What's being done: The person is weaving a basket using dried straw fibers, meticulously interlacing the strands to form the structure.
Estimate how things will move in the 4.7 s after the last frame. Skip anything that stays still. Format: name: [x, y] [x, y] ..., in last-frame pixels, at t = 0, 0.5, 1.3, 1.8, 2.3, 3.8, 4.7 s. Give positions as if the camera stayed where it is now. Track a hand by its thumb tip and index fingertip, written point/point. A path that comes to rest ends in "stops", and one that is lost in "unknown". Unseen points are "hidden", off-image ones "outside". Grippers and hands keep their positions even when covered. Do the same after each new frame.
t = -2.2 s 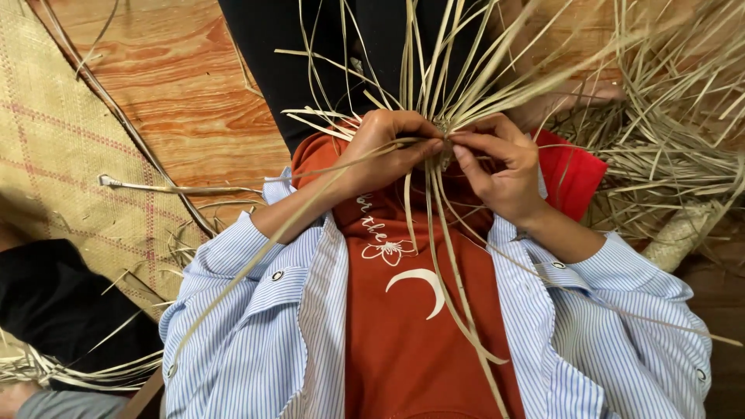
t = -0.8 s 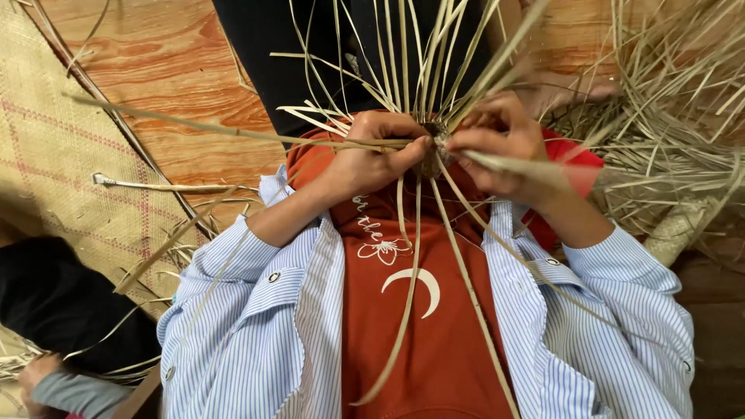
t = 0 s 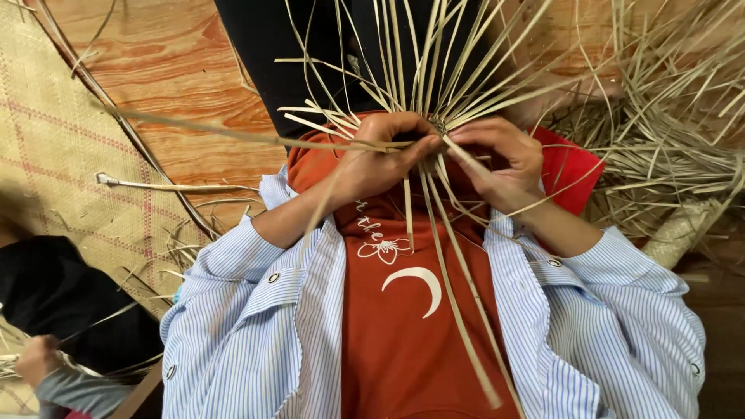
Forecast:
partly woven straw basket: [438, 137] [437, 140] [435, 141] [420, 141] [416, 143] [421, 113] [420, 114]
left hand: [437, 145]/[441, 146] [445, 150]/[447, 144] [434, 151]/[435, 152] [370, 101]/[373, 92] [247, 249]/[258, 242] [424, 107]/[413, 105] [416, 122]/[415, 118]
right hand: [447, 146]/[456, 140] [455, 149]/[449, 140] [438, 166]/[438, 161] [424, 178]/[416, 169] [421, 174]/[420, 164] [377, 192]/[375, 176] [556, 154]/[545, 124]

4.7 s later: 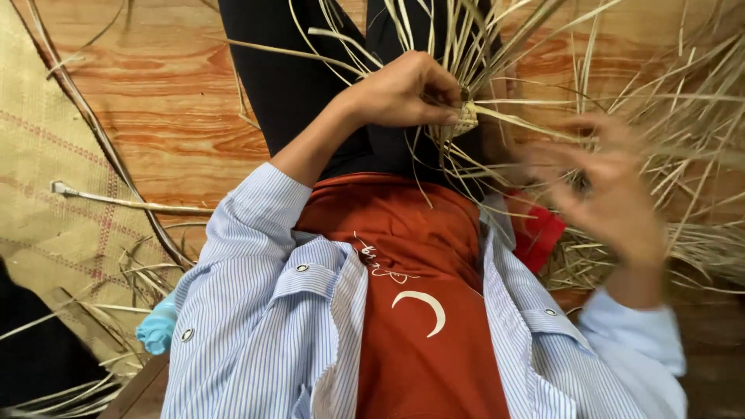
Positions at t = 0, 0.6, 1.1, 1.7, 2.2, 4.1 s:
partly woven straw basket: [458, 116] [446, 112] [461, 112] [457, 109] [456, 112] [469, 99]
left hand: [452, 123]/[453, 119] [444, 126]/[449, 115] [455, 116]/[457, 117] [454, 110]/[458, 118] [447, 119]/[459, 112] [309, 117]/[300, 112]
right hand: [553, 173]/[547, 147] [453, 119]/[469, 107] [472, 113]/[479, 105] [450, 135]/[449, 130] [474, 123]/[490, 109] [489, 125]/[491, 126]

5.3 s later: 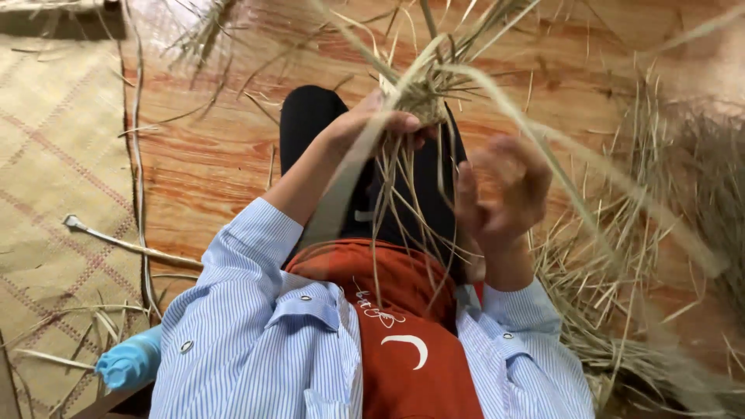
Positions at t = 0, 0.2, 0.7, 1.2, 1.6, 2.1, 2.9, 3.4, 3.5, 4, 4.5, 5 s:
partly woven straw basket: [417, 99] [412, 96] [446, 69] [474, 64] [487, 74] [510, 88] [534, 66] [506, 65] [501, 74] [472, 99] [476, 106] [489, 106]
left hand: [414, 118]/[421, 98] [413, 121]/[431, 100] [456, 107]/[449, 80] [478, 103]/[458, 34] [478, 135]/[429, 38] [457, 139]/[479, 98] [484, 147]/[478, 91] [456, 200]/[440, 197] [462, 124]/[440, 109] [476, 84]/[478, 79] [475, 101]/[477, 91] [419, 156]/[416, 150]
right hand: [465, 158]/[477, 145] [453, 129]/[471, 102] [413, 128]/[454, 65] [443, 99]/[454, 56] [482, 109]/[459, 65] [499, 125]/[482, 56] [510, 101]/[513, 73] [503, 99]/[536, 38] [505, 109]/[533, 47] [490, 116]/[515, 70] [441, 143]/[487, 99] [456, 120]/[460, 114]

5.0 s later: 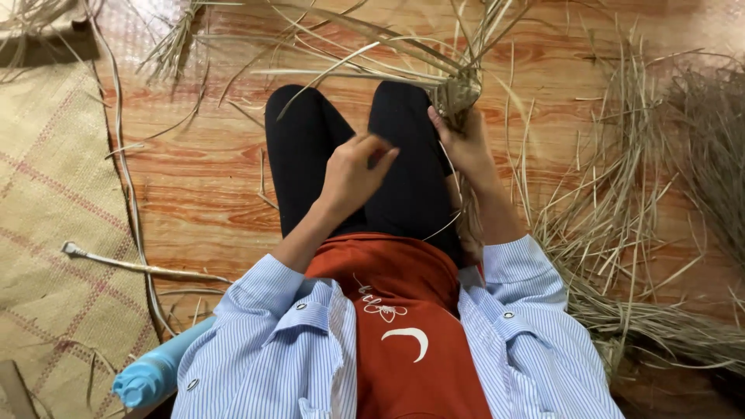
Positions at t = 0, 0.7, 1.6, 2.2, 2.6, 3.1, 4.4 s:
partly woven straw basket: [458, 93] [433, 101] [399, 74] [388, 79] [393, 78] [387, 105] [403, 108]
left hand: [394, 153]/[390, 148] [430, 136]/[432, 137] [434, 98]/[418, 82] [404, 108]/[390, 88] [408, 114]/[408, 94] [393, 131]/[393, 121] [403, 134]/[403, 127]
right hand: [427, 112]/[431, 105] [424, 149]/[431, 128] [383, 131]/[400, 96] [449, 87]/[467, 54] [386, 147]/[378, 139] [395, 143]/[393, 133] [426, 81]/[434, 73]

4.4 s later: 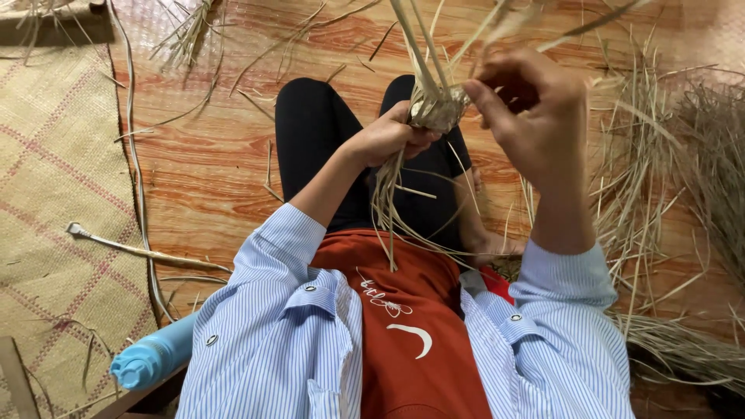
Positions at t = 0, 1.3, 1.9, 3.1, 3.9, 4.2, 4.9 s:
partly woven straw basket: [436, 111] [415, 103] [437, 102] [479, 75] [447, 160] [444, 182] [442, 175]
left hand: [430, 138]/[431, 131] [437, 137]/[442, 137] [456, 128]/[447, 131] [483, 239]/[479, 204] [434, 157]/[435, 152] [433, 182]/[433, 172] [438, 181]/[439, 169]
right hand: [468, 84]/[477, 77] [444, 155]/[444, 160] [451, 149]/[511, 98] [456, 100]/[483, 57] [487, 224]/[479, 195] [562, 265]/[553, 245] [448, 181]/[451, 172]

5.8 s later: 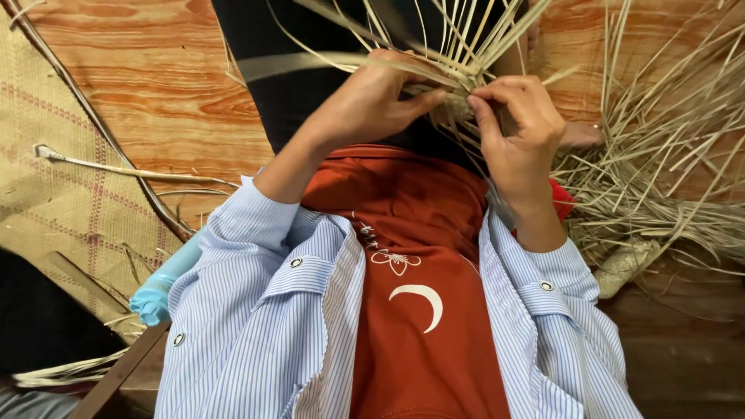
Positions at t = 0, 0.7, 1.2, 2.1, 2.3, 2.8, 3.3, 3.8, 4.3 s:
partly woven straw basket: [460, 102] [462, 101] [471, 98] [467, 102] [467, 103] [466, 106] [483, 106] [491, 108] [490, 107]
left hand: [439, 99]/[452, 86] [452, 99]/[467, 80] [455, 90]/[466, 77] [461, 139]/[464, 141] [469, 158]/[476, 156] [452, 110]/[452, 95] [470, 100]/[471, 94] [471, 103]/[480, 94] [472, 99]/[477, 95]
right hand: [473, 97]/[478, 90] [472, 111]/[478, 99] [471, 121]/[474, 111] [462, 123]/[470, 117] [462, 119]/[468, 112] [469, 124]/[471, 117] [482, 119]/[500, 107] [469, 144]/[476, 124] [435, 176]/[429, 157]

